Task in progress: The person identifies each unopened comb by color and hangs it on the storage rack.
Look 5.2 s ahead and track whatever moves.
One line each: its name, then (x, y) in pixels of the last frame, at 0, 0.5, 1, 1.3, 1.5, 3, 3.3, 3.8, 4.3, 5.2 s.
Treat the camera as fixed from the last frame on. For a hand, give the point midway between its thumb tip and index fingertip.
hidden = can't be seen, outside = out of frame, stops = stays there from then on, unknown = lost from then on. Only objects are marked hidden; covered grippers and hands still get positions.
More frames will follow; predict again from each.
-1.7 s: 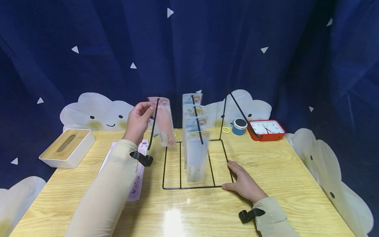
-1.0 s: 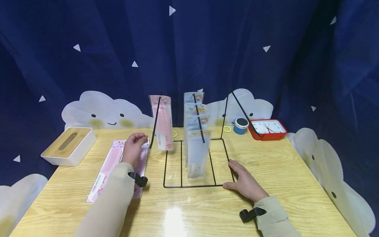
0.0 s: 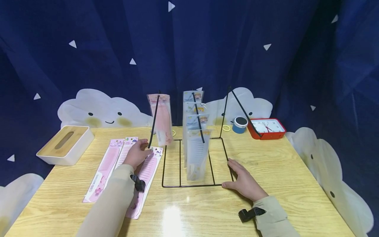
pink comb in cartoon-printed package: (146, 179) (143, 184) (140, 190) (139, 191) (140, 191) (156, 164) (159, 152) (160, 140) (159, 133) (161, 130)
left hand: (151, 145) (151, 152) (149, 152) (148, 152) (145, 153) (150, 130) (152, 122) (154, 110) (155, 104) (137, 128)

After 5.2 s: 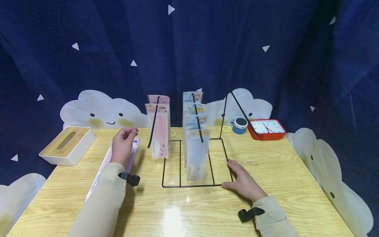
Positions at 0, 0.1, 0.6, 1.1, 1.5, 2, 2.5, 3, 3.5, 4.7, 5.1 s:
pink comb in cartoon-printed package: (130, 159) (130, 159) (130, 170) (126, 184) (124, 184) (135, 185) (154, 179) (154, 176) (155, 168) (159, 146) (161, 139)
left hand: (138, 129) (136, 133) (137, 145) (137, 152) (135, 145) (139, 149) (148, 151) (149, 145) (150, 138) (155, 116) (148, 118)

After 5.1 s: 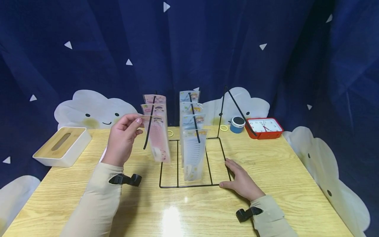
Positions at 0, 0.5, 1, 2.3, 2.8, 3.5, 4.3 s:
pink comb in pink floral package: (103, 155) (103, 155) (114, 158) (119, 186) (121, 192) (135, 196) (146, 180)
left hand: (144, 119) (120, 130) (115, 147) (129, 164) (136, 161) (139, 157) (146, 140)

